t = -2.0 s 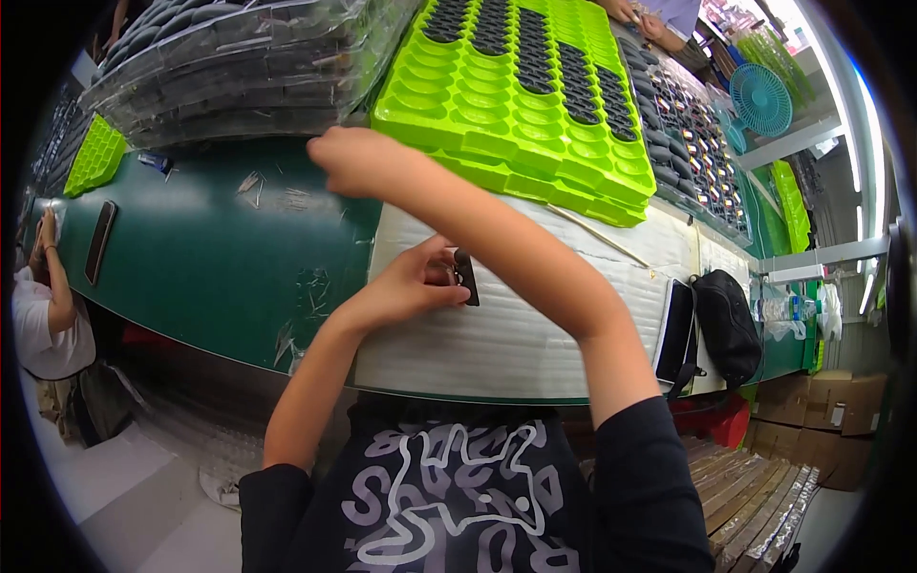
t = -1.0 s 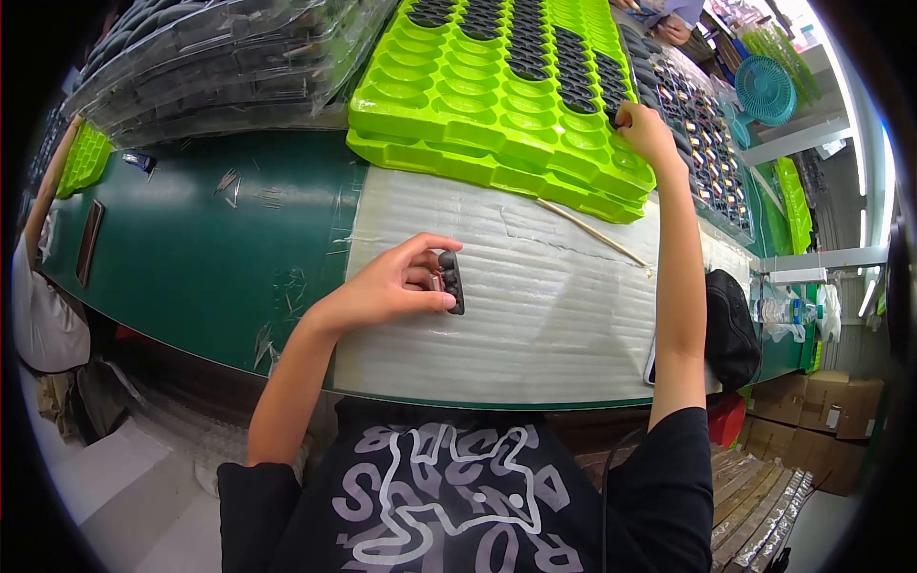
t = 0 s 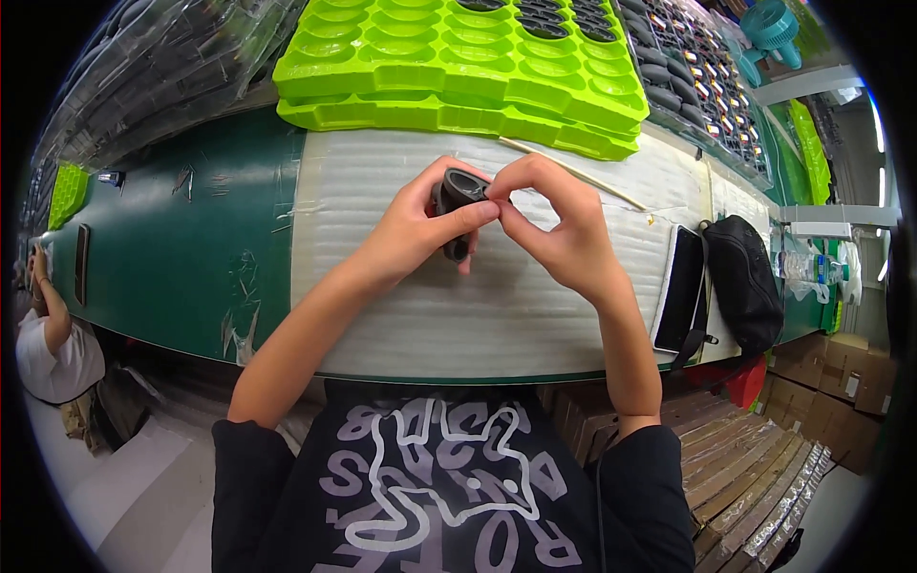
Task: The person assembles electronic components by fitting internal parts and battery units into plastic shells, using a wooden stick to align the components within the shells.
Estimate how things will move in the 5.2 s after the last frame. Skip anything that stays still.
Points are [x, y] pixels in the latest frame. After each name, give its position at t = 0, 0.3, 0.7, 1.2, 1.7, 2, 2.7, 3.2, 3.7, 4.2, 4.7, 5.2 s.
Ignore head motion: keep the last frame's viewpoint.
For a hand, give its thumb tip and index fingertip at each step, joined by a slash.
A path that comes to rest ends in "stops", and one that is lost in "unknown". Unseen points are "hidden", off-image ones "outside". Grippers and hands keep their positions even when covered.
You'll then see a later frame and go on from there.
black earbud case insert with battery: [457, 244] [452, 234] [453, 197] [495, 167] [507, 161] [500, 168] [479, 184] [480, 185] [482, 194] [481, 201] [483, 199] [475, 195]
black oval case lid: [464, 186] [463, 175] [436, 150] [429, 152] [450, 171] [453, 180] [453, 180] [453, 182] [453, 189] [453, 196] [454, 195] [449, 188]
left hand: [495, 211]/[488, 194] [472, 193]/[477, 175] [402, 144]/[459, 141] [415, 152]/[451, 145] [446, 179]/[451, 156] [456, 193]/[455, 165] [467, 204]/[460, 173] [468, 203]/[461, 177] [469, 208]/[462, 184] [468, 226]/[459, 193] [473, 223]/[464, 193] [471, 214]/[462, 188]
right hand: [502, 210]/[497, 190] [493, 200]/[502, 160] [460, 234]/[471, 192] [497, 185]/[501, 172] [512, 175]/[510, 158] [504, 181]/[508, 160] [481, 205]/[494, 175] [483, 207]/[492, 178] [484, 213]/[491, 191] [484, 223]/[491, 201] [488, 217]/[493, 196] [483, 215]/[487, 195]

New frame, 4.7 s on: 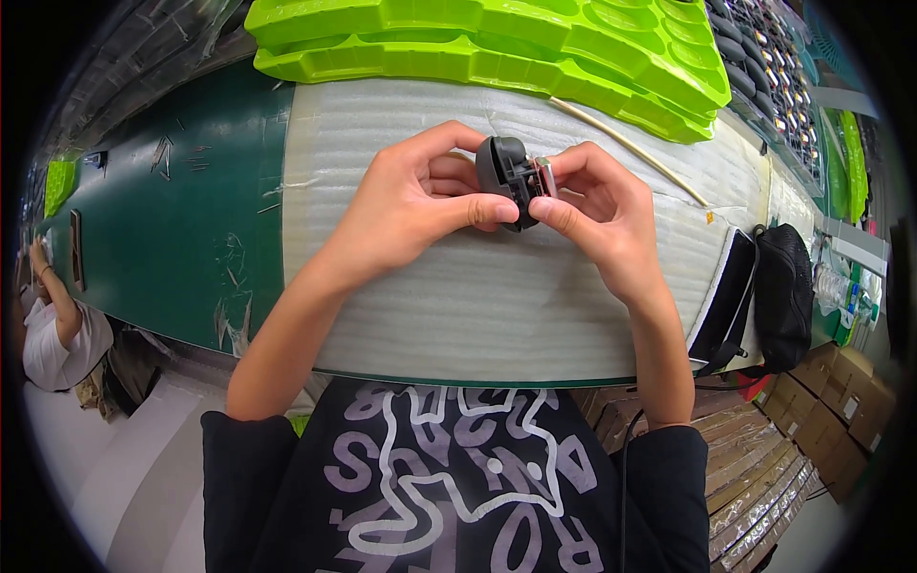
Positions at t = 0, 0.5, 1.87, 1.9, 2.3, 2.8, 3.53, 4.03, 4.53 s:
black earbud case insert with battery: [527, 179] [517, 173] [487, 176] [490, 173] [523, 146] [502, 201] [515, 230] [506, 231] [506, 228]
black oval case lid: [491, 175] [484, 168] hidden hidden hidden hidden [523, 208] stops
small metal hinge pin: hidden hidden hidden hidden hidden [312, 178] [560, 214] [551, 216] [547, 216]
left hand: [513, 212]/[503, 166] [511, 200]/[500, 160] [523, 190]/[494, 138] [515, 189]/[491, 134] [527, 180]/[503, 153] [535, 244]/[527, 185] [496, 256]/[532, 200] [490, 256]/[517, 201] [492, 253]/[515, 199]
right hand: [532, 203]/[539, 175] [526, 201]/[533, 173] [394, 223]/[353, 191] [354, 239]/[313, 213] [289, 200]/[284, 191] [340, 195]/[337, 168] [581, 215]/[597, 181] [572, 214]/[580, 204] [567, 222]/[584, 198]

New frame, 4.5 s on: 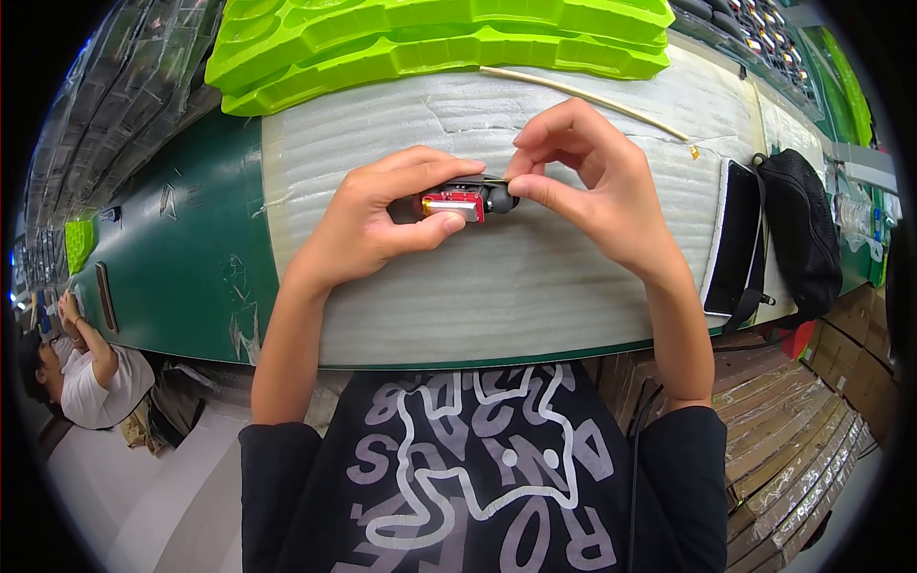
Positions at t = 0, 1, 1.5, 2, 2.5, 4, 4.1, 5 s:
black earbud case insert with battery: [464, 202] [460, 201] [432, 160] [431, 166] [429, 170] [445, 203] stops
black oval case lid: [473, 180] [470, 181] [435, 138] [443, 144] [446, 144] [460, 179] [459, 174] [464, 171]
thin wooden stick: [592, 97] [592, 97] [587, 109] [573, 144] hidden [594, 175] [593, 172] [577, 179]
left hand: [453, 228]/[471, 173] [448, 223]/[469, 174] [429, 187]/[435, 120] [425, 191]/[434, 137] [433, 197]/[438, 139] [443, 226]/[449, 170] [443, 224]/[450, 169] [445, 219]/[459, 168]
right hand: [520, 182]/[528, 153] [544, 122]/[551, 87] [536, 107]/[544, 105] [538, 137]/[544, 143] unknown

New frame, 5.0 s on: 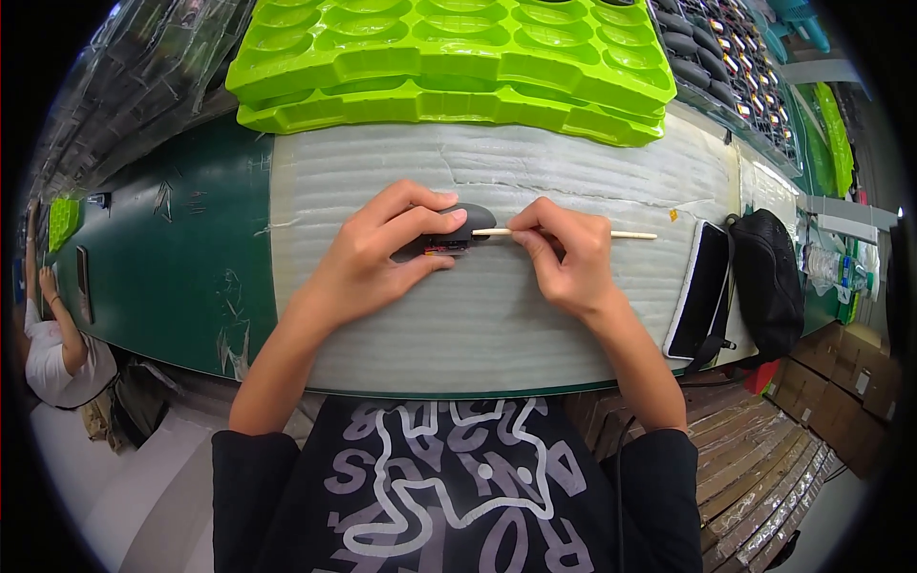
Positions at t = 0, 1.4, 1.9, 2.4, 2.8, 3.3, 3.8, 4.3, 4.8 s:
black earbud case insert with battery: [447, 246] [445, 244] [446, 243] [445, 242] [444, 240] [446, 237] [445, 239] [438, 205] [493, 166]
black oval case lid: [467, 219] [467, 217] [468, 218] [469, 217] [465, 215] [463, 211] [463, 213] [445, 184] [487, 134]
thin wooden stick: [566, 233] [570, 232] [567, 231] [566, 229] [566, 227] [570, 226] [567, 228] [575, 212] [587, 200]
left hand: [444, 261]/[465, 217] [444, 262]/[457, 220] [444, 265]/[459, 220] [443, 263]/[460, 220] [445, 262]/[455, 217] [445, 257]/[451, 213] [445, 259]/[452, 215] [436, 221]/[450, 174] [504, 196]/[520, 117]
right hand: [521, 231]/[524, 235] [526, 231]/[525, 232] [522, 232]/[526, 234] [522, 230]/[526, 234] [520, 225]/[526, 229] [522, 225]/[525, 228] [520, 225]/[526, 229] [532, 205]/[536, 210] [525, 192]/[532, 174]

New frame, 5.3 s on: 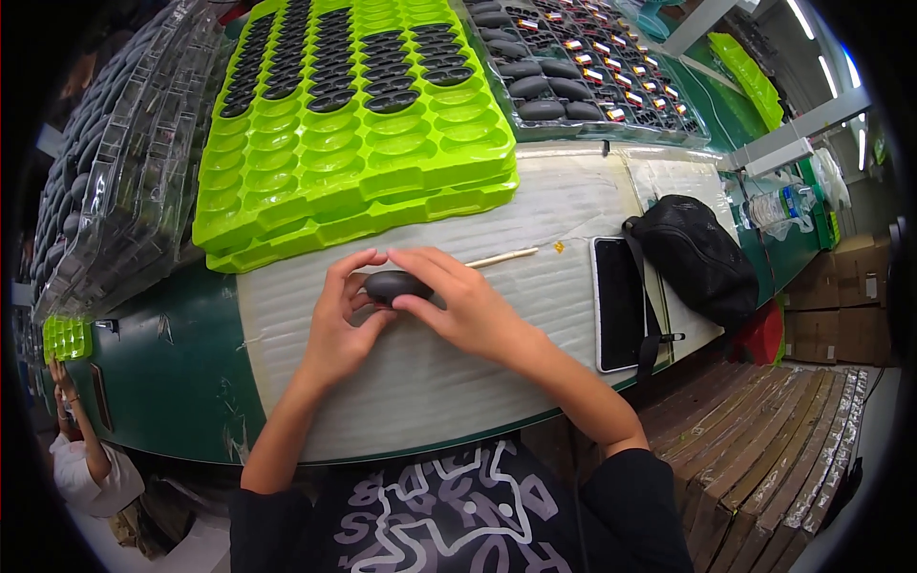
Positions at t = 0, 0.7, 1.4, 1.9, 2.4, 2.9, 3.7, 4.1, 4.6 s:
black oval case lid: [397, 286] [565, 55] [554, 61] [548, 58] [548, 58] hidden hidden hidden hidden
black earbud case insert with battery: hidden hidden hidden [557, 37] [557, 47] [397, 132] [344, 271] [350, 287] [331, 287]
black oval case lid: [391, 102] [391, 102] [391, 102] [391, 102] [391, 102] [391, 102] [404, 100] [375, 106] [353, 254]
left hand: [395, 318]/[375, 253] [383, 316]/[378, 275] [386, 322]/[384, 291] unknown
right hand: [403, 308]/[391, 254] [569, 66]/[564, 42] [557, 72]/[546, 52] [553, 48]/[544, 37] [559, 56]/[553, 46] [424, 149]/[424, 130] [415, 107]/[409, 88] [393, 124]/[388, 87] [371, 273]/[358, 241]

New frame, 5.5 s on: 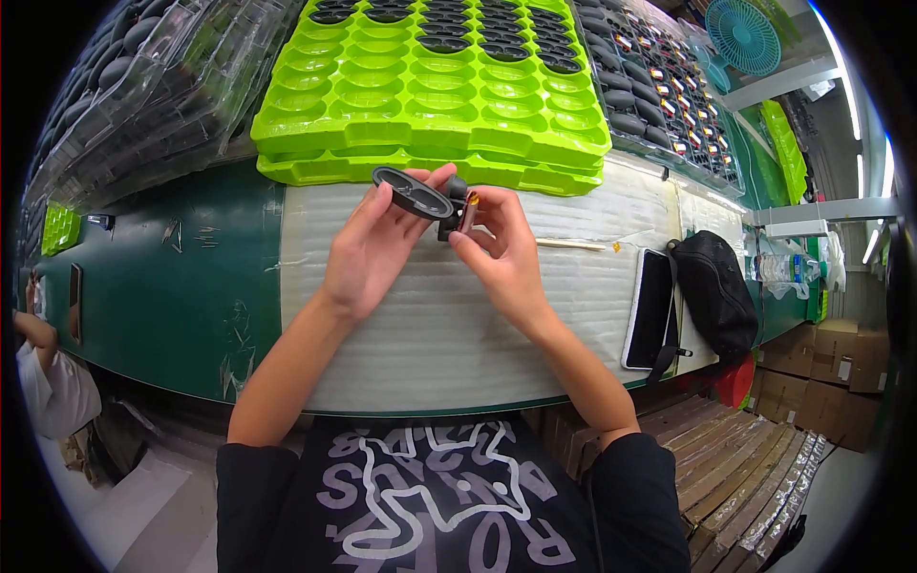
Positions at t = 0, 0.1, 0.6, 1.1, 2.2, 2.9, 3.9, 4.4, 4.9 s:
black earbud case insert with battery: [457, 209] [466, 206] [482, 204] [483, 201] [497, 182] [467, 202] [468, 208] stops
black oval case lid: [413, 193] [410, 191] [420, 197] [435, 206] [435, 203] [443, 209] stops
left hand: [379, 184]/[428, 173] [382, 184]/[424, 168] [407, 191]/[424, 170] [428, 205]/[438, 181] [422, 198]/[436, 183] [428, 205]/[440, 189] [440, 217]/[440, 191] stops
right hand: [451, 238]/[467, 196] [463, 233]/[474, 191] [495, 212]/[485, 184] [493, 208]/[489, 184] [501, 206]/[501, 171] [488, 220]/[476, 197] [480, 216]/[482, 184] [476, 220]/[478, 187] [474, 220]/[474, 186]

